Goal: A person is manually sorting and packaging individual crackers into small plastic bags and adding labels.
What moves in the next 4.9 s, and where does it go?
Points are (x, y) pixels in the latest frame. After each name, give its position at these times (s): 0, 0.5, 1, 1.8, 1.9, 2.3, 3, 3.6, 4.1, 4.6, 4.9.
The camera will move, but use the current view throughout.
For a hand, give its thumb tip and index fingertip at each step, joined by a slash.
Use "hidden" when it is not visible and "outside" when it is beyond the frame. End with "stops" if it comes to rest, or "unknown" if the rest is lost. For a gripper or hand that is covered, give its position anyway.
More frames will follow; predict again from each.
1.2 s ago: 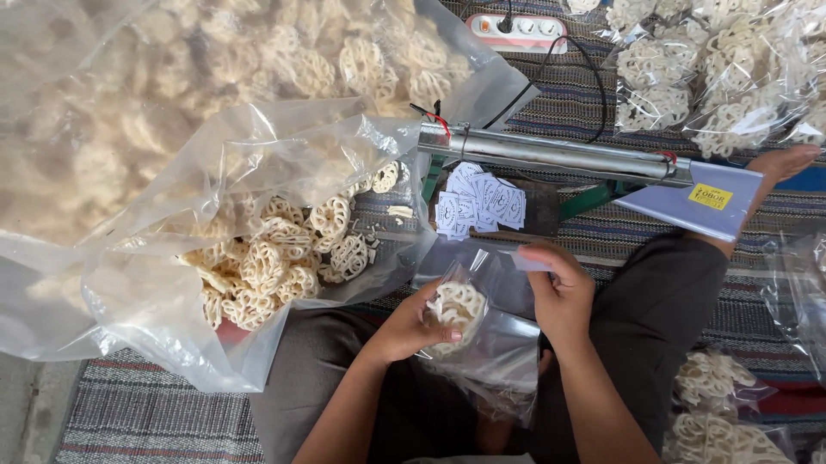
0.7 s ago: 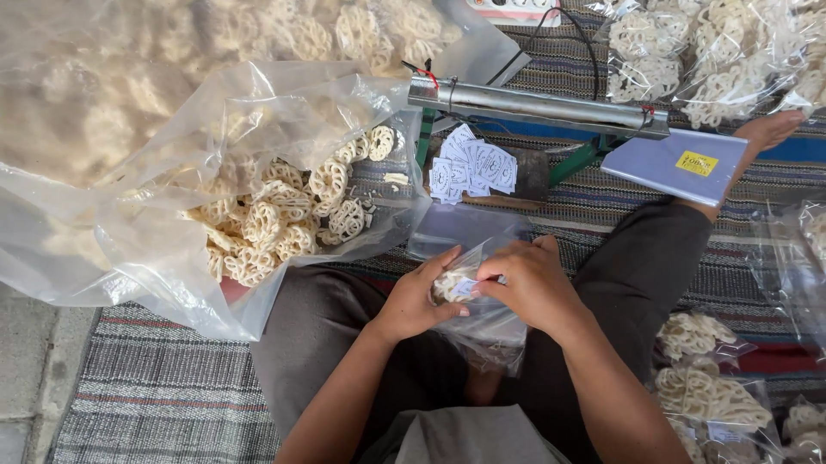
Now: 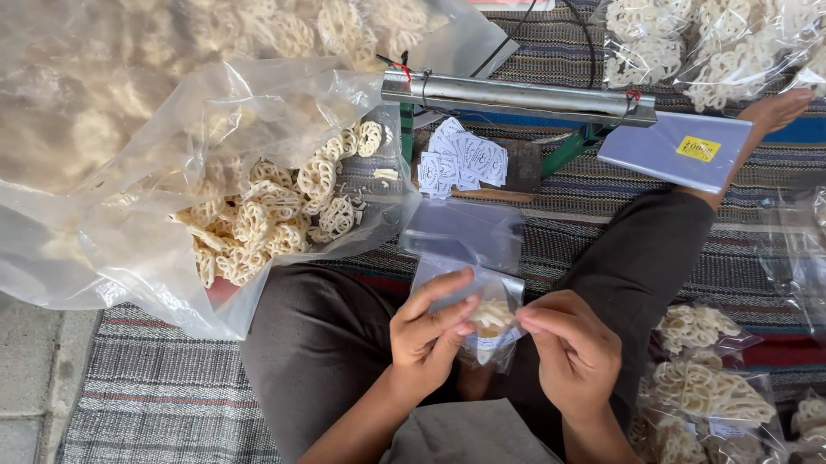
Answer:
small clear bag filled with crackers: (490, 325) (520, 323) (512, 248) (553, 175) (554, 174) (554, 172) (554, 169) (484, 169) (479, 170) stops
white printed paper label: (493, 340) (519, 330) (507, 258) (558, 165) (558, 163) (558, 161) (558, 158) (488, 159) (483, 154) stops
left hand: (473, 332)/(478, 297) (485, 296)/(487, 279) (484, 249)/(486, 244) (511, 123)/(514, 123) (509, 122)/(513, 122) (509, 121)/(514, 122) (509, 117)/(514, 119) (444, 113)/(445, 118) stops
right hand: (521, 320)/(523, 311) (586, 296)/(602, 297) (552, 254)/(549, 250) (627, 130)/(622, 137) (631, 128)/(624, 133) (630, 126)/(623, 132) (629, 121)/(622, 130) (552, 121)/(547, 127) (547, 118)/(540, 122) (547, 120)/(541, 124) (548, 131)/(543, 135)

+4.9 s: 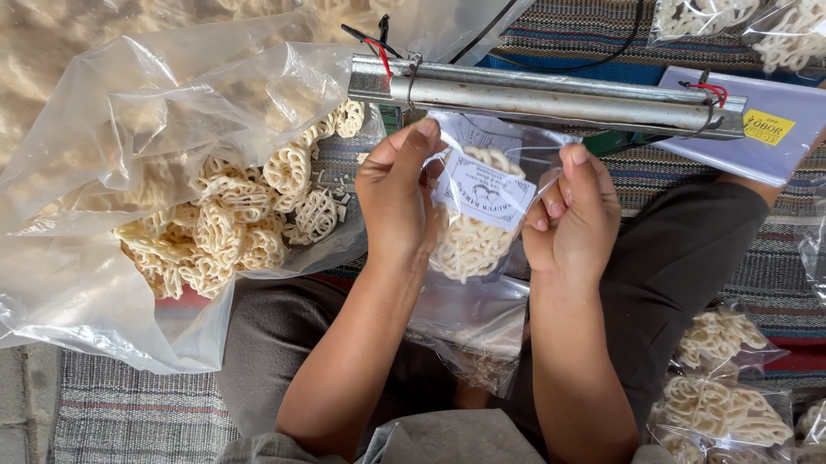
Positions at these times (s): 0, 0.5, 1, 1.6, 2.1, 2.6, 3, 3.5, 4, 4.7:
small clear bag filled with crackers: (478, 206) (510, 313) (480, 381) (541, 368) hidden hidden hidden hidden hidden hidden
white printed paper label: (485, 192) (479, 273) (471, 385) (541, 363) hidden hidden hidden hidden hidden hidden
empty small clear plastic bag: hidden hidden hidden (431, 443) (468, 324) (460, 366) (449, 357) (452, 318) (450, 312) (440, 320)
round white lattice crackers: hidden hidden hidden hidden hidden hidden (277, 181) (277, 181) (271, 181) (344, 201)
left hand: (432, 130)/(435, 133) (456, 360)/(473, 350) (389, 397)/(412, 385) (493, 411)/(485, 291) (454, 265)/(450, 263) (427, 320)/(479, 315) (437, 325)/(436, 304) (435, 291)/(428, 286) (444, 278)/(434, 281) (434, 282)/(436, 279)
right hand: (579, 153)/(571, 155) (625, 281)/(602, 271) (547, 398)/(547, 295) (607, 381)/(609, 325) outside/(789, 461) (495, 321)/(517, 260) (465, 314)/(458, 309) (305, 226)/(312, 187) (276, 202)/(288, 185) (352, 226)/(364, 194)

